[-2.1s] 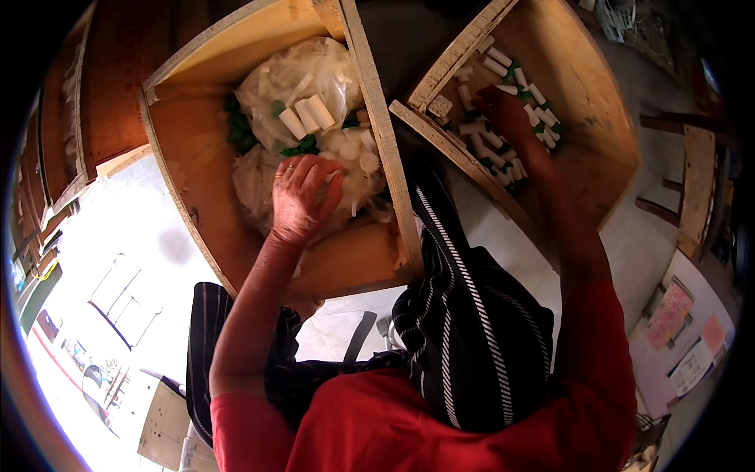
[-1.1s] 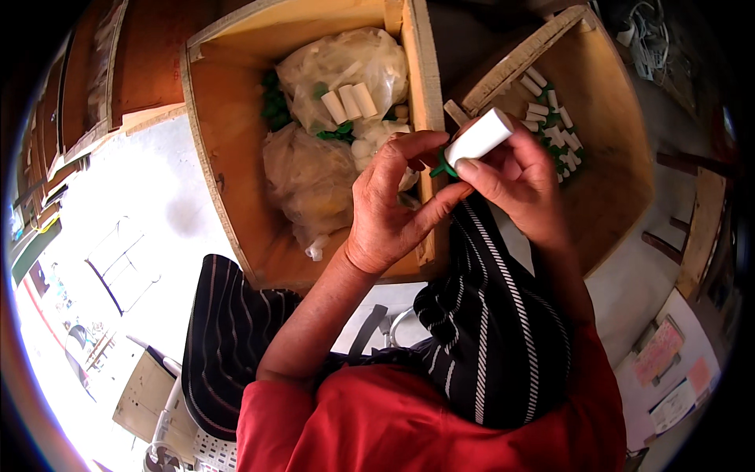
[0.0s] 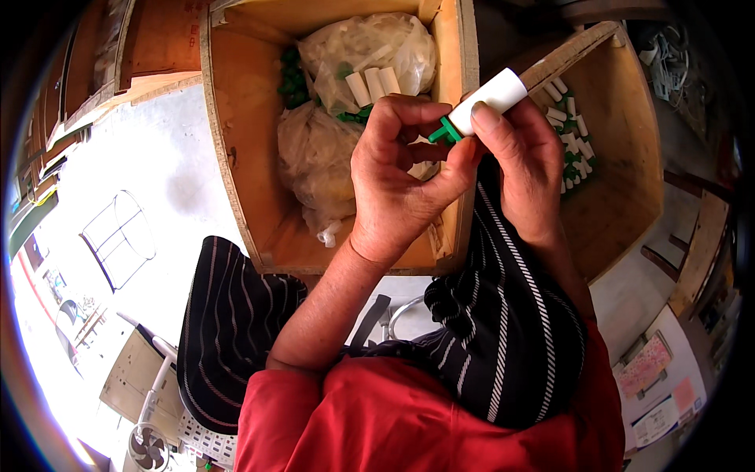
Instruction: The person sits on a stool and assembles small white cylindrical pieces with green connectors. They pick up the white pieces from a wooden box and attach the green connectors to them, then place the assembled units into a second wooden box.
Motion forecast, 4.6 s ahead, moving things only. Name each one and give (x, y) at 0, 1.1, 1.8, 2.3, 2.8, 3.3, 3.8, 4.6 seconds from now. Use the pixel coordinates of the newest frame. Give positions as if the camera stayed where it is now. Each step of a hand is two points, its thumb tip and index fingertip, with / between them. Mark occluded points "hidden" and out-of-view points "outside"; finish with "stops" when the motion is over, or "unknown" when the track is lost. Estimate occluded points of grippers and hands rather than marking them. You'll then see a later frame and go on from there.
white cylindrical tube: (488, 101) (515, 113) (510, 120) (538, 133) (548, 141) (547, 144) (545, 147) (546, 150)
green connector: (447, 131) (475, 144) (463, 146) (494, 158) (507, 167) (502, 170) (500, 172) (479, 153)
right hand: (485, 111)/(473, 98) (516, 117)/(500, 110) (506, 121)/(491, 112) (538, 126)/(522, 117) (550, 133)/(530, 125) (549, 135)/(528, 129) (547, 137)/(525, 136) (542, 125)/(524, 129)

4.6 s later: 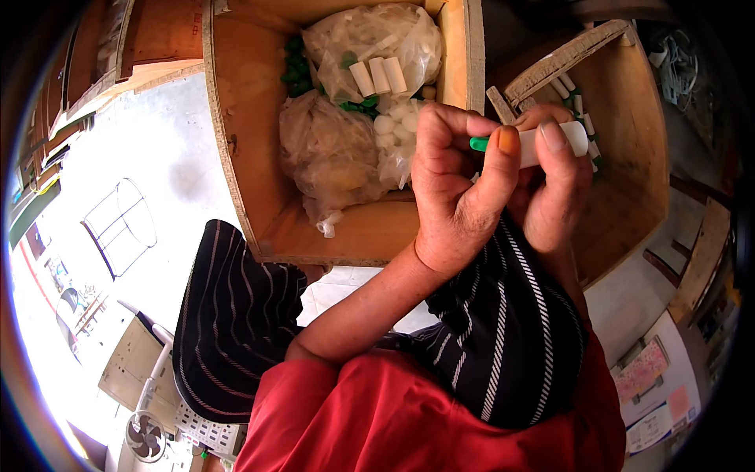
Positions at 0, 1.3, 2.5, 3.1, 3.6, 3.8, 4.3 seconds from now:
white cylindrical tube: (550, 144) (540, 146) (573, 137) (489, 136) (339, 76) (349, 80) (351, 82)
green connector: (480, 144) (480, 148) (309, 94) hidden hidden hidden hidden
left hand: (511, 138)/(485, 132) (500, 149)/(486, 142) (328, 94)/(308, 82) (461, 160)/(461, 131) (340, 83)/(330, 86) (350, 89)/(336, 92) (347, 97)/(338, 106)
right hand: (546, 117)/(527, 121) (543, 115)/(518, 133) (581, 115)/(557, 113) (469, 138)/(475, 141) (493, 119)/(489, 109) (515, 117)/(504, 107) (584, 100)/(580, 93)

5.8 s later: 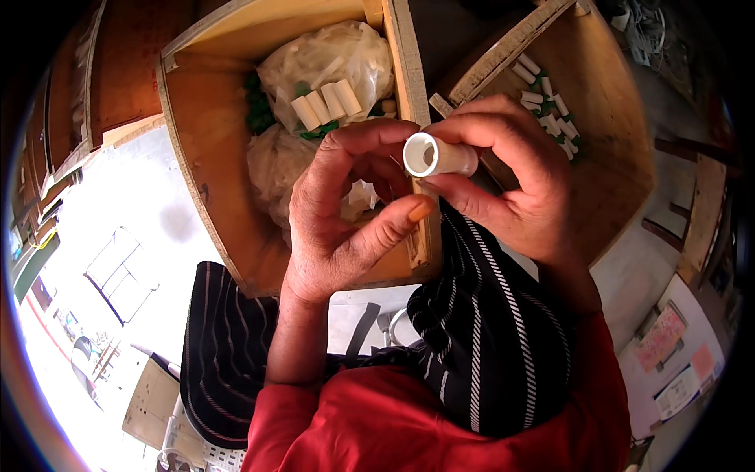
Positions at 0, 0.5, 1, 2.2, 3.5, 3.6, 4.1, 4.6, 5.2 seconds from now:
white tee fitting: (439, 157) (256, 115) (250, 89) stops
white cylindrical tube: hidden hidden hidden (457, 136) (386, 146) (387, 145) (311, 79) (308, 85) (308, 85)
left hand: (439, 219)/(404, 131) (250, 119)/(244, 113) (264, 136)/(249, 127) (457, 193)/(427, 166) (391, 149)/(382, 126) (390, 145)/(381, 124) (310, 85)/(306, 66) (321, 118)/(315, 98) (317, 131)/(316, 115)
right hand: (434, 183)/(440, 136) (541, 70)/(534, 57) (462, 114)/(467, 107) (454, 156)/(448, 113) (404, 174)/(394, 131) (404, 173)/(393, 130) (438, 135)/(439, 92) (528, 113)/(527, 100) (494, 132)/(500, 122)

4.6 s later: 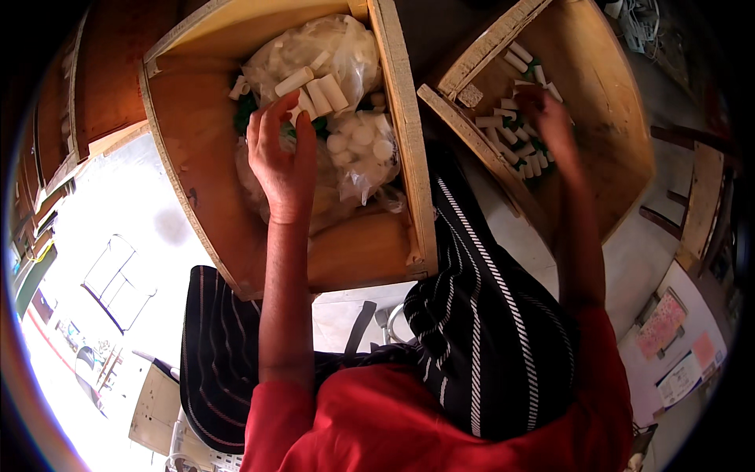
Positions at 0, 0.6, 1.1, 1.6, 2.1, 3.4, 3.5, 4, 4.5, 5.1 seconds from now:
white cylindrical tube: hidden hidden (545, 111) (450, 139) (616, 87) (290, 66) stops
green connector: hidden hidden (504, 149) (409, 178) (314, 141) hidden hidden hidden hidden hidden
left hand: (305, 117)/(298, 96) (302, 130)/(300, 114) (444, 179)/(396, 96) (454, 189)/(426, 159) (335, 145)/(322, 130) (285, 72)/(281, 58) (283, 72)/(278, 58) (289, 118)/(291, 102) (316, 127)/(318, 112) (402, 168)/(381, 119)
right hand: (522, 101)/(520, 88) (487, 121)/(493, 112) (562, 111)/(538, 71) (464, 145)/(446, 103) (649, 104)/(604, 50) (564, 88)/(548, 60) (584, 86)/(570, 61) (487, 77)/(488, 61) (458, 72)/(467, 59) (530, 123)/(551, 81)

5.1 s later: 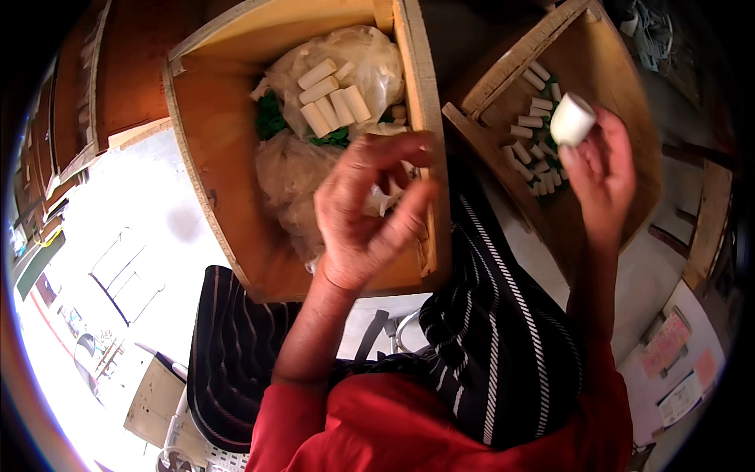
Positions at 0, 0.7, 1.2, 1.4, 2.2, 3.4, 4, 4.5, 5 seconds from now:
white elbow fitting: (572, 120) (268, 118) (277, 101) stops
white tee fitting: hidden hidden hidden hidden (528, 159) hidden (283, 117) stops
white reducer fitting: hidden hidden hidden hidden hidden hidden hidden (527, 163) (316, 113)
left hand: (435, 183)/(419, 133) (283, 123)/(269, 106) (299, 128)/(290, 113) (321, 128)/(318, 113) (465, 232)/(431, 130) (308, 125)/(299, 104) (359, 133)/(360, 107) (475, 210)/(460, 130) (332, 136)/(305, 98)
right hand: (556, 149)/(579, 108) (549, 91)/(549, 77) (499, 61)/(505, 49) (505, 78)/(508, 65) (523, 187)/(545, 142) (493, 107)/(492, 92) (495, 103)/(495, 90) (530, 188)/(535, 132) (542, 133)/(532, 105)

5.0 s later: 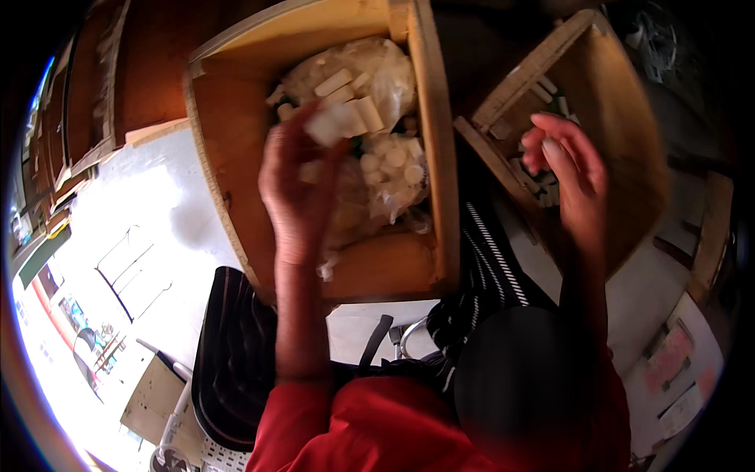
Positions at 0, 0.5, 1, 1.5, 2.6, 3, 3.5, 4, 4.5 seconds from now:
white reducer fitting: (332, 124) (301, 134) (290, 143) stops
white reducer fitting: hidden hidden hidden (558, 112) (284, 117) (276, 90) stops
white cylindrical tube: hidden hidden hidden hidden hidden hidden hidden (525, 152) (567, 145)
green connector: hidden hidden hidden hidden hidden hidden hidden (484, 182) (430, 190)
left hand: (345, 147)/(320, 109) (298, 142)/(278, 120) (365, 144)/(363, 121) (400, 159)/(402, 130) (286, 141)/(266, 125) (327, 144)/(313, 116) (349, 142)/(347, 120) (486, 212)/(451, 129) (445, 205)/(427, 167)
right hand: (545, 145)/(535, 118) (536, 85)/(540, 73) (523, 63)/(529, 52) (568, 125)/(567, 104) (552, 100)/(554, 90) (535, 101)/(537, 85) (554, 99)/(554, 95) (544, 153)/(530, 119) (602, 145)/(569, 110)

